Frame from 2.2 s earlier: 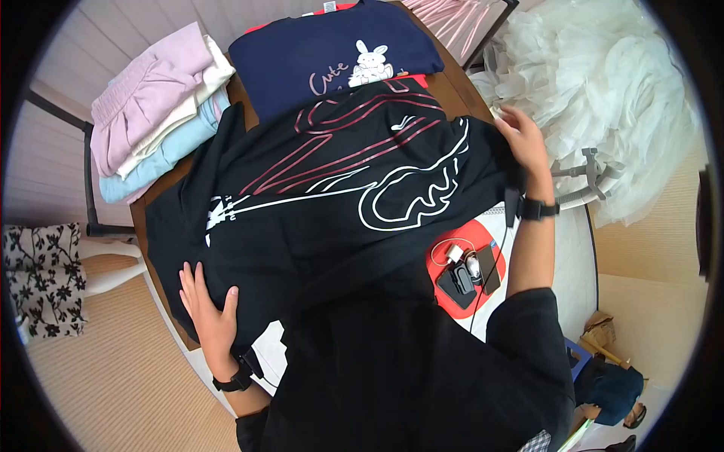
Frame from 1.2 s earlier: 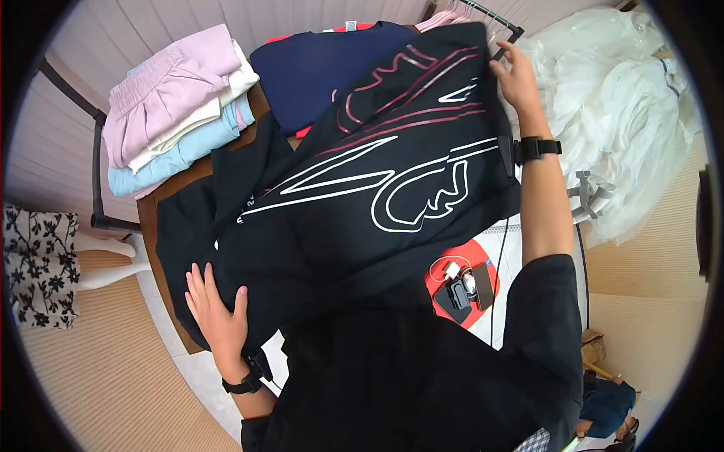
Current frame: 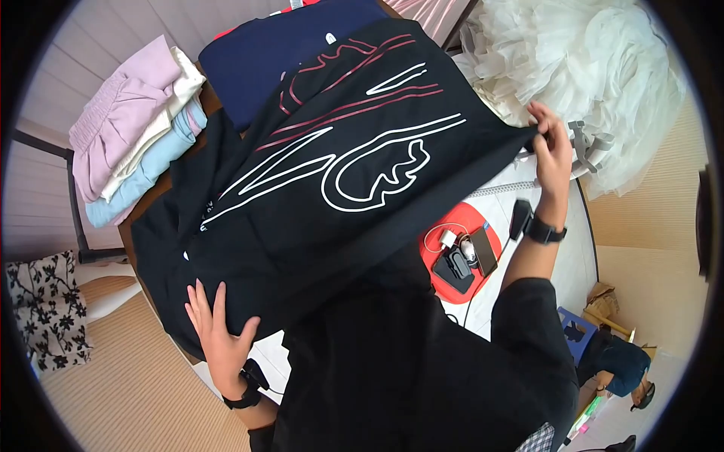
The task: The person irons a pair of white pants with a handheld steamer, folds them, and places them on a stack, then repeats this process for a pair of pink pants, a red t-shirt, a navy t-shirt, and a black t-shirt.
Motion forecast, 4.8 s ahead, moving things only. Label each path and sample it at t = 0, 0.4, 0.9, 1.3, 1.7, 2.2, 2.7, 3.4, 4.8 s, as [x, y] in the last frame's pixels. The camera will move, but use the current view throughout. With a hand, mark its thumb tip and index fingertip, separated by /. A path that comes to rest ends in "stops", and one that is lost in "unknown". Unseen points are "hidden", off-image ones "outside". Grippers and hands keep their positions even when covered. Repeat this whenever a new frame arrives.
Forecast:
black printed t-shirt: [322, 192] [319, 194] [321, 190] [321, 193] [300, 204] [284, 204] [272, 222] [284, 218] [297, 203]
left hand: [252, 320]/[222, 287] [204, 319]/[189, 300] [208, 303]/[185, 277] [209, 302]/[184, 276] [173, 285]/[156, 267] [182, 183]/[171, 177] [133, 309]/[121, 294] [159, 301]/[153, 293] [131, 230]/[133, 227]
right hand: [537, 134]/[539, 126] [495, 125]/[500, 103] [533, 116]/[527, 113] [494, 158]/[492, 132] [477, 143]/[478, 136] [452, 139]/[451, 126] [440, 113]/[438, 97] [408, 26]/[396, 19] [460, 56]/[461, 54]

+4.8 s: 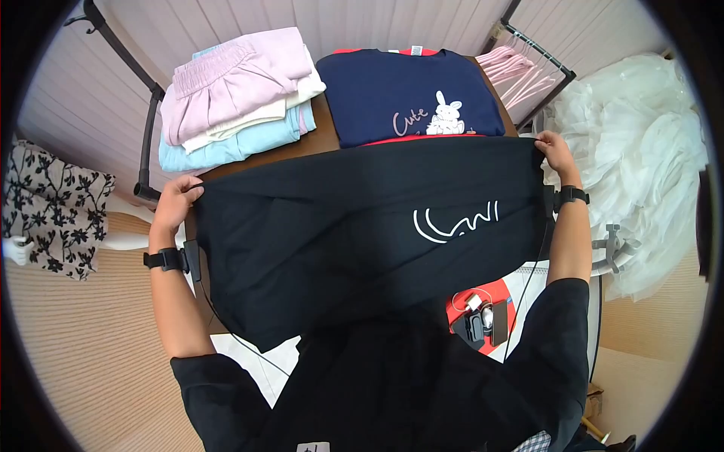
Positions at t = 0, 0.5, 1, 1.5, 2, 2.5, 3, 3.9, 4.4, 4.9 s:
black printed t-shirt: [373, 229] [349, 233] [346, 244] [322, 252] [331, 242] [326, 246] [321, 248] stops
left hand: [202, 189]/[205, 187] [199, 220]/[201, 219] [235, 240]/[229, 218] [225, 270]/[222, 261] [207, 188]/[209, 178] [232, 255]/[238, 229] [286, 309]/[283, 270] [300, 298]/[291, 267] [242, 282]/[245, 273] [230, 285]/[232, 281]
right hand: [535, 144]/[537, 142] [518, 181]/[517, 165] [388, 227]/[375, 202] [308, 243]/[274, 210] [355, 259]/[341, 256] [362, 256]/[340, 256] [353, 247]/[342, 236] [331, 226]/[331, 222] [345, 241]/[345, 233] [363, 273]/[349, 265]

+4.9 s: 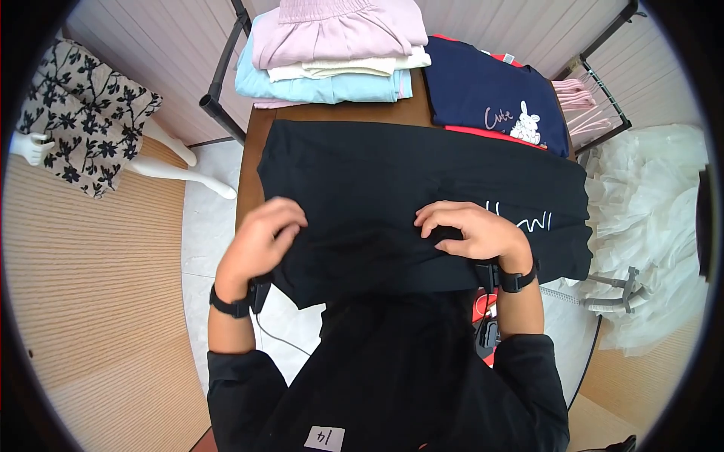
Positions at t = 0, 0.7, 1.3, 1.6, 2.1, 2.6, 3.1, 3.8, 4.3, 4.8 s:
left hand: [295, 226]/[300, 221] [280, 128]/[274, 114] [319, 269]/[338, 253] [326, 265]/[341, 255] [309, 124]/[303, 124] [308, 150]/[307, 129] [254, 264]/[245, 261] [266, 277]/[255, 255] [332, 211]/[318, 204] [303, 162]/[293, 154]
right hand: [444, 243]/[434, 232] [467, 150]/[466, 141] [449, 238]/[431, 223] [450, 226]/[439, 222] [415, 141]/[416, 128] [422, 147]/[420, 131] [468, 238]/[464, 212] [482, 260]/[484, 243] [413, 210]/[419, 180] [415, 144]/[406, 114]

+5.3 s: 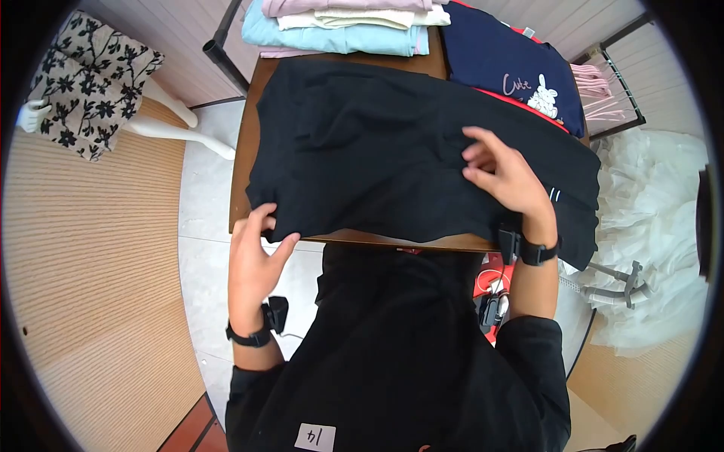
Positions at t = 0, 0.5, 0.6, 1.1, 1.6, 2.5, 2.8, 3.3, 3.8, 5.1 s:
black printed t-shirt: [419, 158] [440, 166] [443, 167] [495, 184] [496, 185] [497, 182] [505, 185] [513, 195] [510, 198] [479, 191]
left hand: [289, 236]/[274, 208] [254, 223]/[250, 207] [258, 228]/[252, 211] [258, 225]/[257, 213] [262, 209]/[258, 225] [266, 209]/[260, 225] [275, 205]/[271, 218] [266, 218]/[268, 221] [264, 228]/[263, 234] [317, 170]/[307, 153]
right hand: [468, 174]/[468, 132] [557, 232]/[554, 207] [572, 240]/[570, 217] [620, 235]/[620, 228] [605, 240]/[607, 228] [594, 260]/[597, 251] [592, 246]/[599, 233] [594, 302]/[599, 302] [581, 331]/[588, 328] [593, 307]/[597, 291]

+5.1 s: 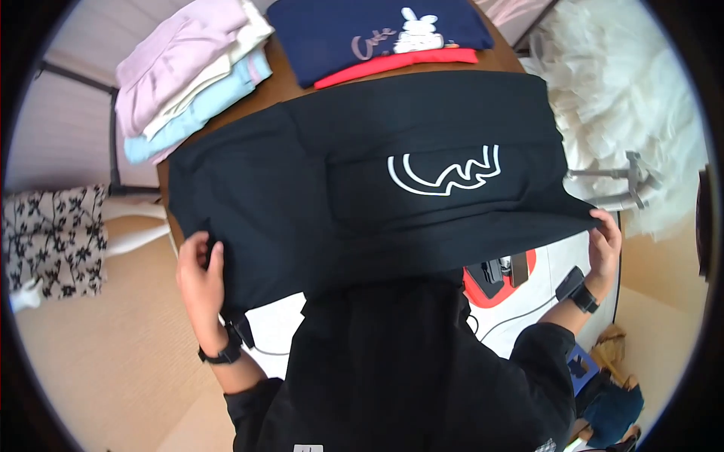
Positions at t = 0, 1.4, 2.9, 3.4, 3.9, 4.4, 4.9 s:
black printed t-shirt: [368, 190] [317, 191] [348, 149] [365, 149] stops
left hand: [222, 249]/[208, 238] [167, 233]/[165, 223] [152, 173]/[139, 167] [221, 211]/[198, 182] [223, 213]/[199, 178] unknown
right hand: [594, 234]/[593, 212] [499, 95]/[489, 75] [525, 65]/[527, 42] [552, 140]/[557, 133] [561, 137]/[562, 137] [553, 183]/[563, 171] [571, 189]/[577, 181]

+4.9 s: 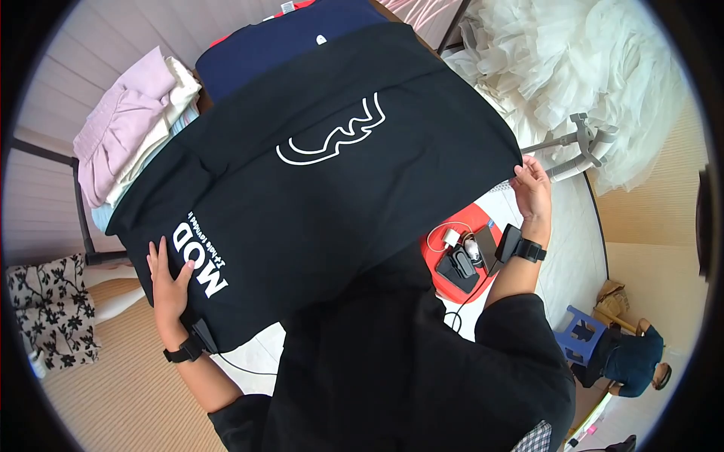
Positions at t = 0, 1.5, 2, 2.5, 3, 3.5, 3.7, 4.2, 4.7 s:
black printed t-shirt: [311, 181] [280, 224] [287, 221] [276, 227] [281, 207] [286, 199] [285, 205] [317, 202] [328, 204]
left hand: [189, 264]/[162, 238] [241, 383]/[235, 365] [238, 415]/[211, 410] [194, 406]/[194, 410] [170, 299]/[172, 307] [250, 326]/[260, 313] [242, 345]/[239, 337] [304, 406]/[307, 393] [307, 409]/[298, 393]
right hand: [517, 168]/[521, 158] [532, 149]/[529, 135] [524, 151]/[518, 126] [524, 152]/[514, 132] [520, 151]/[510, 132] [519, 157]/[512, 134] [526, 151]/[522, 129] [523, 157]/[520, 129] [531, 147]/[528, 126]

